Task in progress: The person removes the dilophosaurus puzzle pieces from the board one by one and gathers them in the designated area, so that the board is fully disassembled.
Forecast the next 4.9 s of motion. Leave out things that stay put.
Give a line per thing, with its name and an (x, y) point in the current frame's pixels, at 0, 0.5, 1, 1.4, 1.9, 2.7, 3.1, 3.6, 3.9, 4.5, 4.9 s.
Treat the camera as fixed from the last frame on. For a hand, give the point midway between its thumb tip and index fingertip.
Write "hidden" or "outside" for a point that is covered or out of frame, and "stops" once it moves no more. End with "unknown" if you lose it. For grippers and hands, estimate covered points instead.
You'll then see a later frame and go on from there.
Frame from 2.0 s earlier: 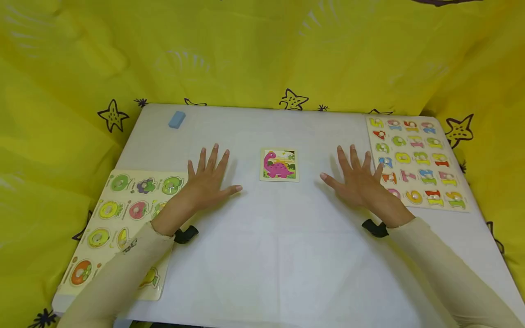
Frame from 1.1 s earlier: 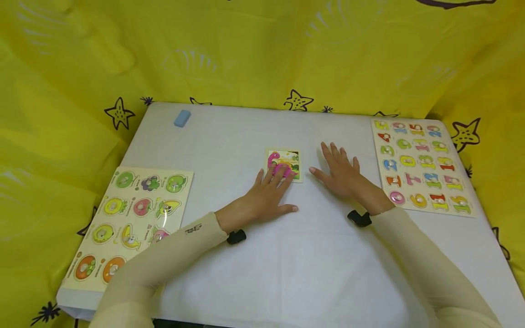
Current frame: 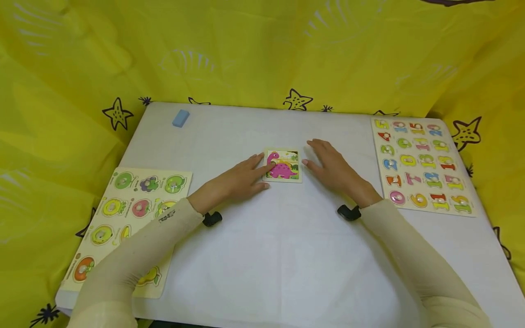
right hand: (309, 151) (294, 154) (284, 156) (281, 156) (280, 157) stops

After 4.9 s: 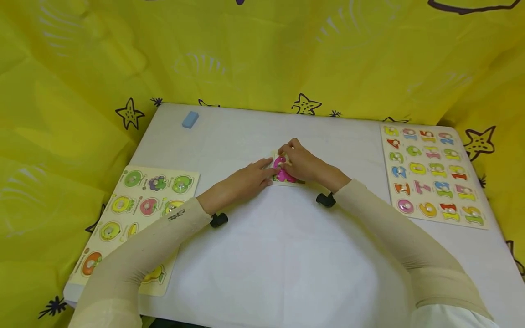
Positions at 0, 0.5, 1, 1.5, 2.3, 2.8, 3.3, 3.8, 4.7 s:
pink dinosaur head puzzle piece: (280, 160) (279, 161) (279, 160) (279, 160) (280, 160) (280, 160) (284, 156) (317, 156) (357, 162)
right hand: (283, 161) (285, 160) (285, 158) (285, 159) (284, 158) (286, 156) (292, 152) (322, 150) (361, 156)

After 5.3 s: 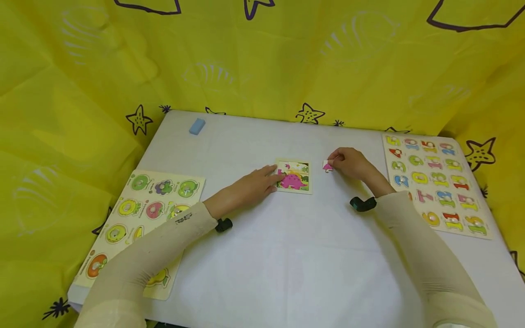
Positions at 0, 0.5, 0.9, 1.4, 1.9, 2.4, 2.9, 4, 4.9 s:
right hand: (334, 162) (335, 161) (320, 160) (298, 167) stops

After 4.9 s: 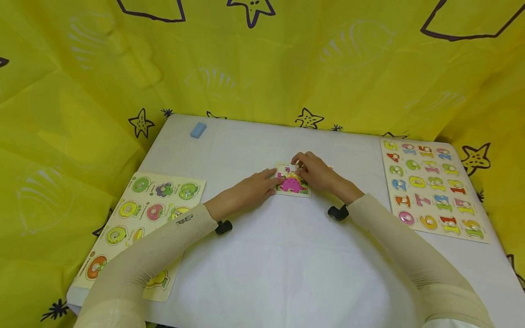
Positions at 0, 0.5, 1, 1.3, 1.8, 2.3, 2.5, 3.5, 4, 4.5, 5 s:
cream puzzle piece with pink tab: (292, 169) (292, 170) (297, 167) (318, 161) (350, 171) stops
right hand: (298, 168) (300, 168) (306, 164) (325, 159) (358, 165) (355, 169) (355, 169) (345, 165) (319, 170) (306, 172) (306, 173)

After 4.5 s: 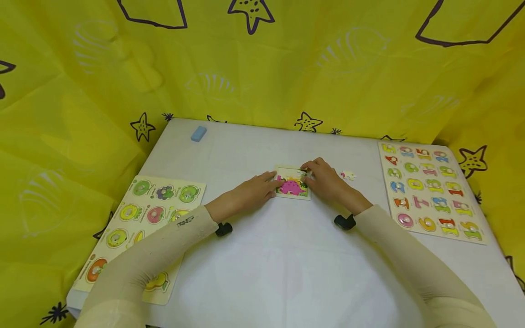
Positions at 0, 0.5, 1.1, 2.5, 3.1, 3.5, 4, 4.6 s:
right hand: (306, 174) (305, 176) (305, 176) (305, 176) (306, 175) (307, 173) (308, 173) (317, 171)

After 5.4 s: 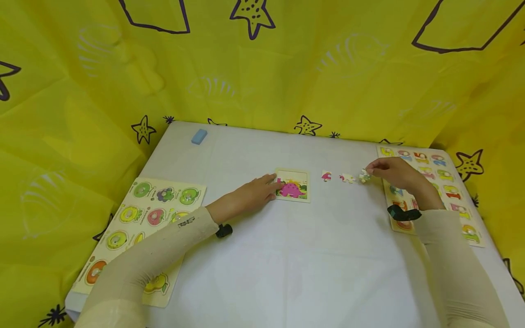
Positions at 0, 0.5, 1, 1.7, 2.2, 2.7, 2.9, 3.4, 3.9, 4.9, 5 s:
right hand: (371, 169) (374, 176) (372, 176) (329, 175) (306, 180) (295, 183) (293, 184) stops

